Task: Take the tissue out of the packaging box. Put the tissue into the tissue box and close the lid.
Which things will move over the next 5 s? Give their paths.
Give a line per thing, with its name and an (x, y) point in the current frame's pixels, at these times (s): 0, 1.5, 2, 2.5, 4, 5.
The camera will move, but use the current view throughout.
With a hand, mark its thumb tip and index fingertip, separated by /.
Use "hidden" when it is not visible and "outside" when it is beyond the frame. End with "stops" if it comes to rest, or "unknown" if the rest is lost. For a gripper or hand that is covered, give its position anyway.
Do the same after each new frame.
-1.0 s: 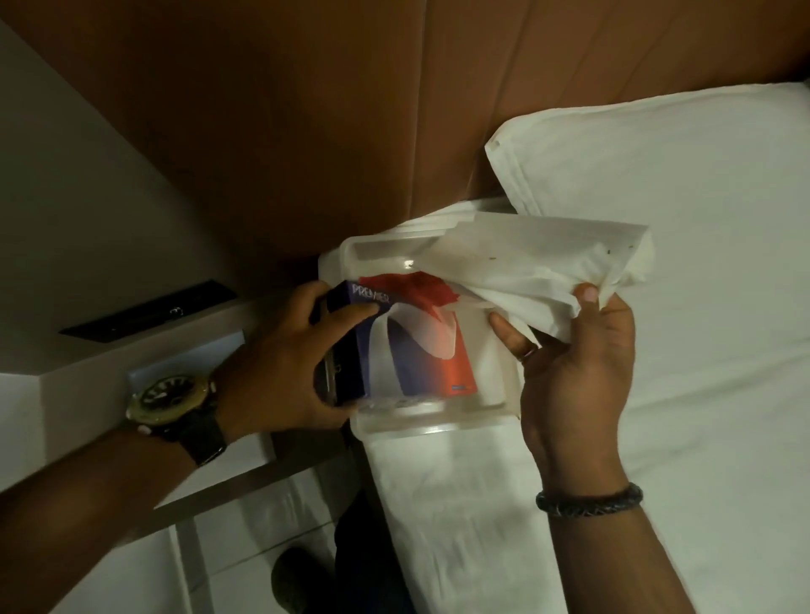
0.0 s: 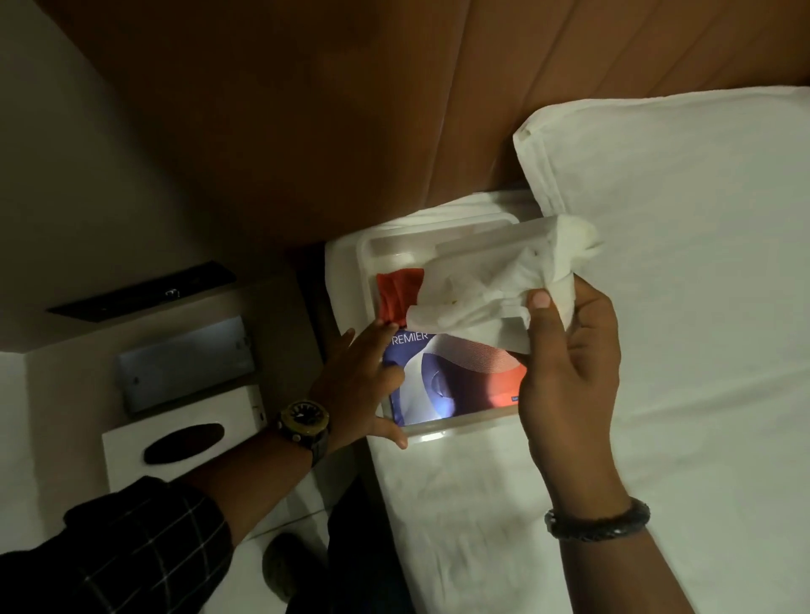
stack of white tissues: (504, 281) (174, 375) (172, 352) (196, 360) stops
white tissue box lid with oval slot: (185, 441) (185, 441) (185, 441) (185, 441) (193, 442) (186, 357)
left hand: (410, 447)/(387, 390) (64, 394)/(91, 375) (103, 368)/(110, 359) (131, 376)/(134, 370) (152, 449)/(138, 445) (136, 365)/(125, 362)

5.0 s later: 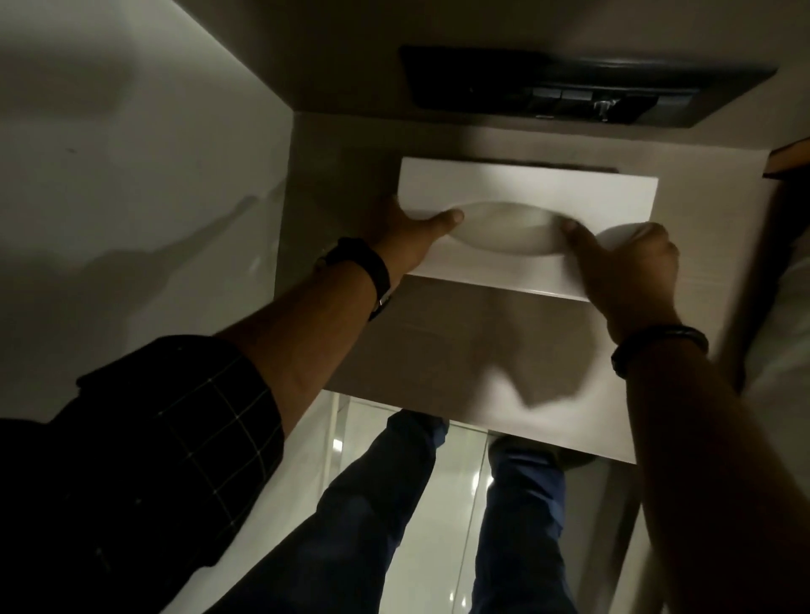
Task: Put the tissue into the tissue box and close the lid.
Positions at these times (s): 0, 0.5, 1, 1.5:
left hand: (458, 213)/(428, 194) (476, 267)/(440, 166) stops
right hand: (564, 218)/(610, 235) (575, 214)/(678, 194) (569, 229)/(576, 219) (543, 241)/(569, 254)

